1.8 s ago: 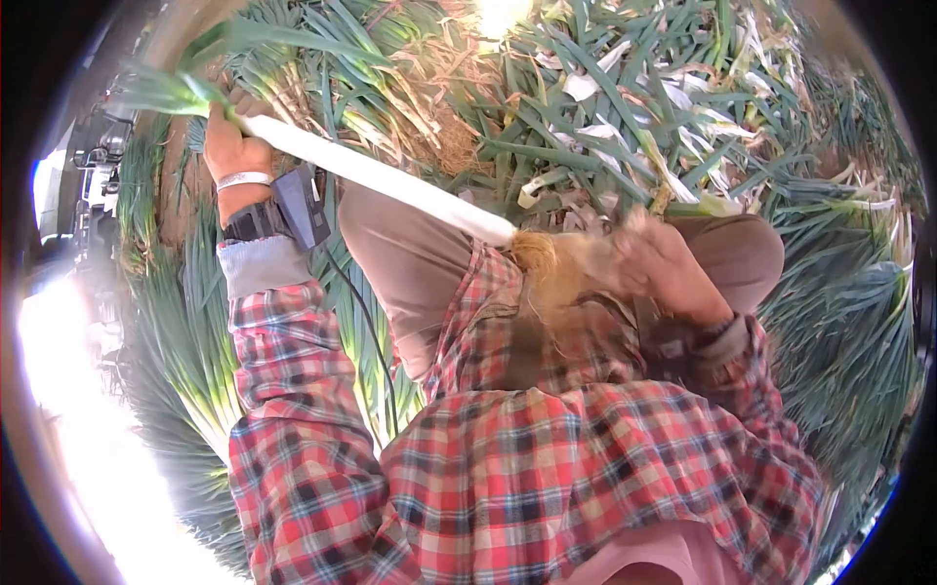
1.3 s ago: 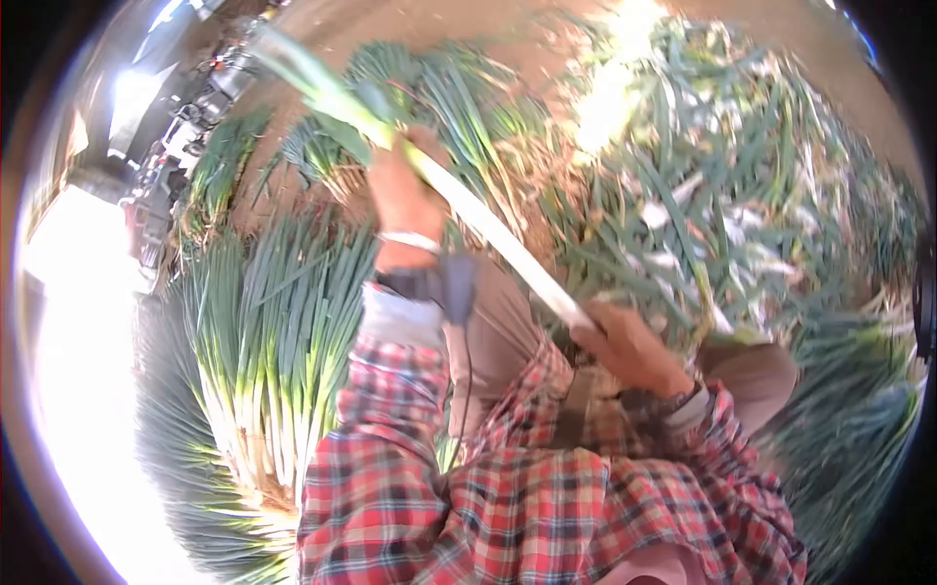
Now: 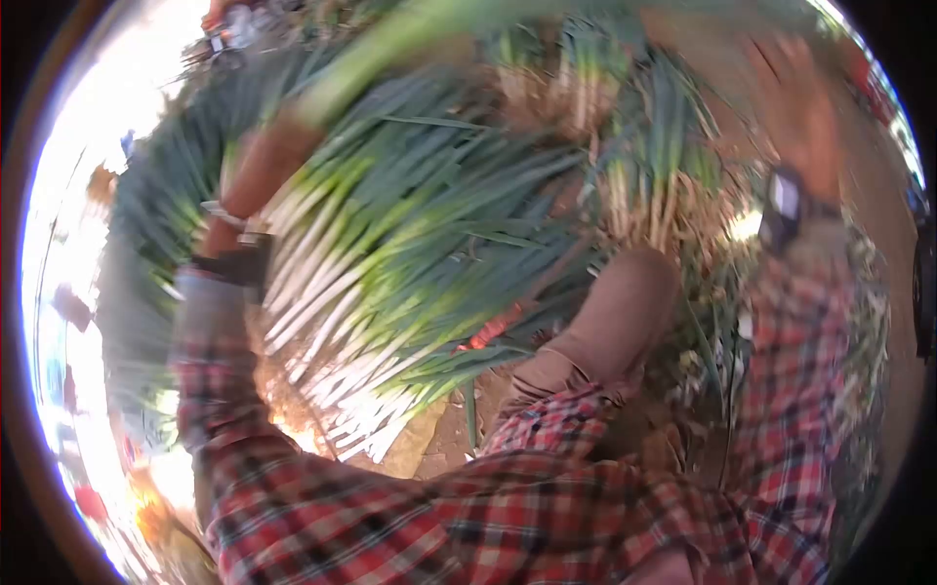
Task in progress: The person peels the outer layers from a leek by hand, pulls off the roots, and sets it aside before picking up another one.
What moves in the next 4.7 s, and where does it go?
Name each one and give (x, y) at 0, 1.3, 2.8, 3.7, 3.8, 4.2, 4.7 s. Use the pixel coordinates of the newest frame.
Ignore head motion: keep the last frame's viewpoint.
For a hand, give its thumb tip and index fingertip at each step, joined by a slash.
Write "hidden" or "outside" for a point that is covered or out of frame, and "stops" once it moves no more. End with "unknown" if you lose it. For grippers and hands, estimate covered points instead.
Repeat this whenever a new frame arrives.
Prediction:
leek with green leaves and roots: hidden (724, 210) (814, 350) (809, 278) (806, 282) (802, 304) (801, 319)
left hand: (297, 151)/(311, 128) (734, 266)/(713, 271) (833, 342)/(826, 332) (829, 260)/(819, 250) (829, 270)/(819, 262) (803, 306)/(796, 304) (797, 312)/(794, 310)
right hand: (805, 57)/(776, 35) (725, 237)/(716, 236) (811, 362)/(817, 342) (771, 348)/(780, 336) (767, 346)/(774, 341) (763, 361)/(775, 357) (763, 375)/(769, 365)

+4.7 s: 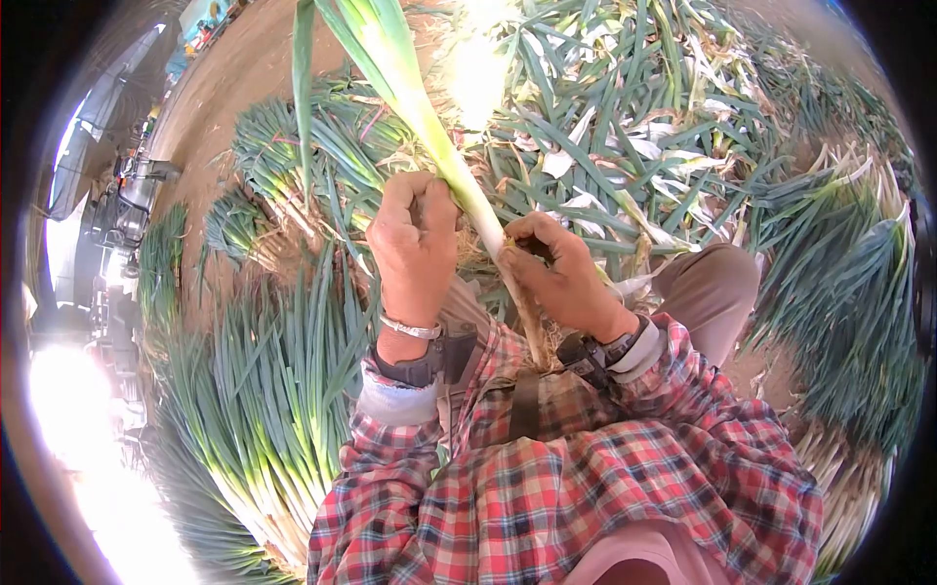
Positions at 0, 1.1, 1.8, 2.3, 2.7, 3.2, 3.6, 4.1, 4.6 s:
leek with green leaves and roots: (457, 175) (418, 186) (390, 187) (390, 204) (416, 196) (424, 199) (429, 205) (421, 210) (418, 212)
left hand: (432, 189)/(437, 187) (391, 136)/(418, 147) (333, 137)/(391, 130) (343, 156)/(391, 141) (363, 151)/(410, 133) (372, 156)/(417, 138) (376, 161)/(422, 142) (367, 172)/(407, 150) (376, 181)/(411, 159)
right hand: (504, 259)/(505, 238) (507, 209)/(495, 221) (461, 261)/(460, 232) (494, 301)/(500, 293) (459, 236)/(465, 226) (479, 225)/(470, 213) (491, 224)/(494, 216) (498, 237)/(492, 234) (550, 244)/(546, 256)

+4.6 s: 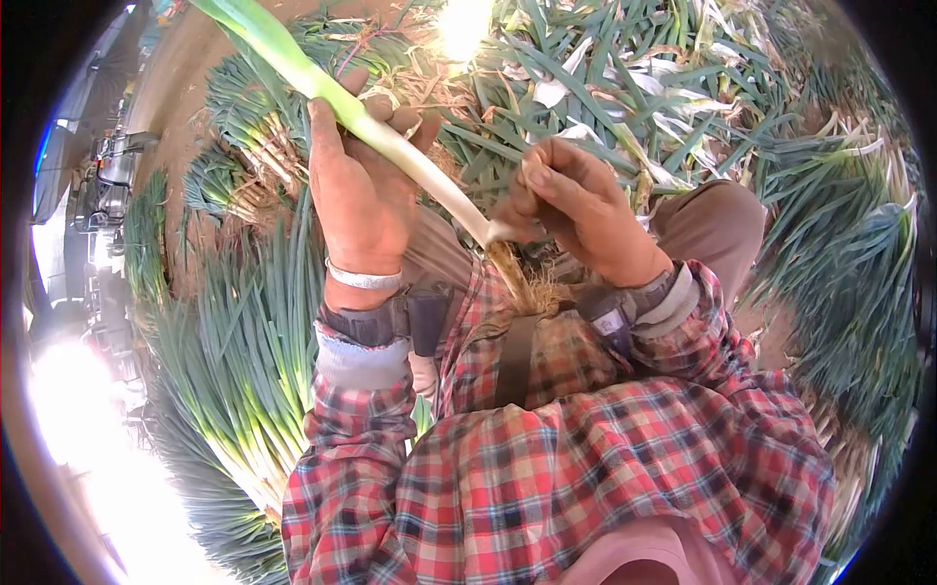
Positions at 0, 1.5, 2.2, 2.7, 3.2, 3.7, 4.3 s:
leek with green leaves and roots: (375, 135) (256, 160) (271, 197) (267, 203) (275, 245) (258, 261) (239, 287)
left hand: (324, 104)/(368, 76) (146, 133)/(179, 76) (168, 169)/(192, 135) (185, 174)/(196, 183) (174, 225)/(192, 216) (139, 269)/(149, 226) (132, 298)/(129, 264)
right hand: (542, 171)/(537, 185) (461, 243)/(465, 218) (501, 251)/(508, 237) (495, 234)/(485, 185) (495, 263)/(480, 240) (476, 280)/(465, 260) (528, 199)/(527, 197)

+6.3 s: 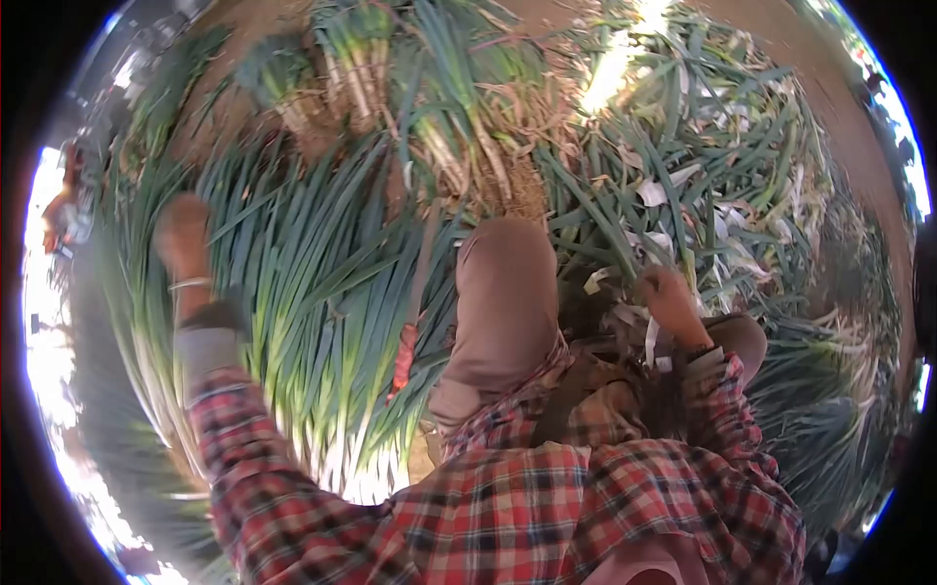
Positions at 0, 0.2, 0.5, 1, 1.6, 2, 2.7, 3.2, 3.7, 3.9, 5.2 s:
thick leek with broad leaves: (471, 120) (471, 120) (471, 120) (513, 152) (599, 162) (595, 166) (676, 192) (645, 196) (606, 154) (604, 150) (601, 180)
long narrow leek leaf: hidden hidden hidden hidden (710, 97) (778, 245) hidden hidden hidden hidden hidden
long bent leek leaf: hidden hidden hidden hidden hidden hidden (846, 138) (803, 120) (766, 239) hidden hidden
left hand: (192, 214)/(192, 199) (468, 190)/(467, 183) (511, 181)/(488, 185) (544, 219)/(551, 220) (707, 109)/(695, 103) (719, 142)/(694, 131) (833, 164)/(826, 161) (789, 152)/(781, 154) (728, 130)/(711, 127) (746, 129)/(729, 121) (765, 157)/(768, 156)
right hand: (642, 285)/(643, 281) (633, 296)/(639, 299) (618, 255)/(620, 258) (549, 169)/(551, 162) (695, 179)/(685, 160) (732, 349)/(730, 324) (792, 267)/(791, 241) (743, 239)/(749, 214) (693, 321)/(692, 311) (722, 288)/(734, 263) (731, 293)/(739, 278)

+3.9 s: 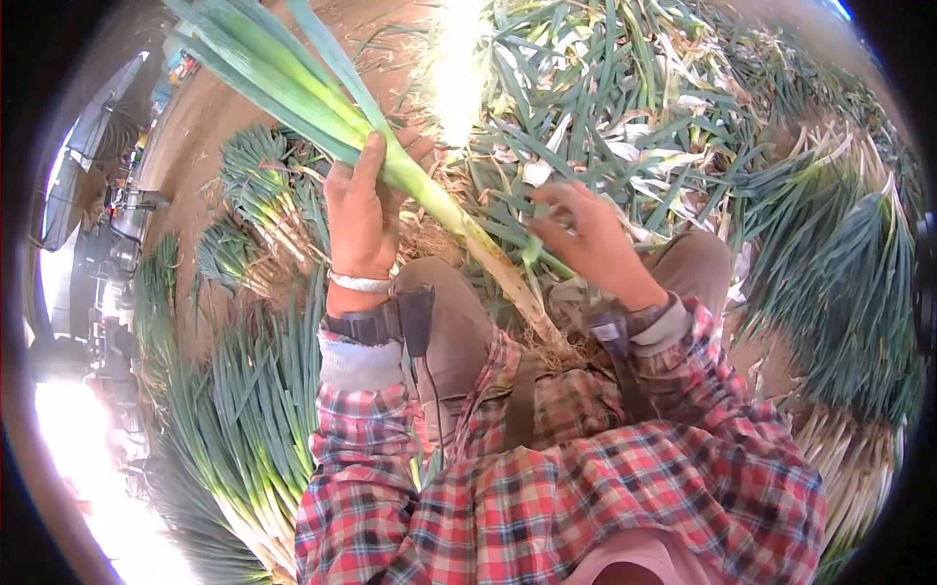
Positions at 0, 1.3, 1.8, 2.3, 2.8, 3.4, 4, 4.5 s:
thick leek with broad leaves: (425, 190) (427, 216) (431, 215) (424, 243) (277, 251) (368, 198) (362, 221) (320, 225)
left hand: (376, 135)/(390, 129) (371, 152)/(411, 126) (396, 144)/(412, 133) (330, 170)/(388, 145) (118, 237)/(152, 210) (220, 155)/(240, 134) (244, 190)/(310, 140) (186, 195)/(224, 162)
right hand: (539, 232)/(544, 200) (483, 248)/(488, 228) (502, 247)/(496, 227) (513, 253)/(503, 240) (601, 273)/(601, 264) (400, 284)/(396, 238) (444, 325)/(424, 284) (442, 328)/(426, 294)

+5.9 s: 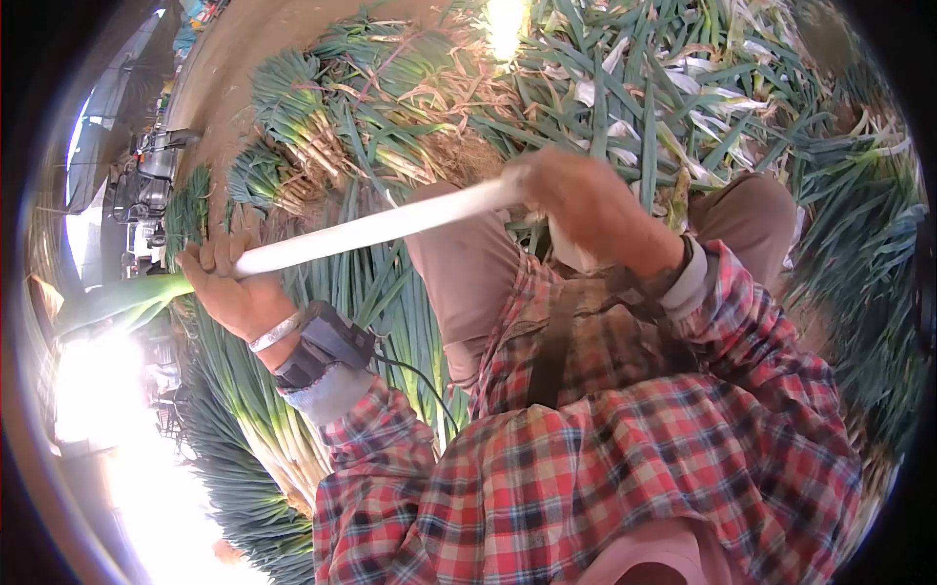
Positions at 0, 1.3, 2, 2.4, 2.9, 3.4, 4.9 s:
thick leek with broad leaves: (300, 250) (286, 242) (307, 261) (310, 250) (319, 261) (308, 255) hidden
left hand: (181, 248)/(199, 264) (188, 229)/(218, 262) (186, 264)/(227, 281) (192, 252)/(222, 252) (164, 293)/(186, 305) (184, 279)/(210, 291) (341, 219)/(341, 209)
right hand: (527, 196)/(517, 176) (452, 215)/(440, 195) (445, 249)/(448, 236) (455, 180)/(454, 198) (586, 171)/(587, 143) (533, 210)/(533, 198) (601, 208)/(603, 200)

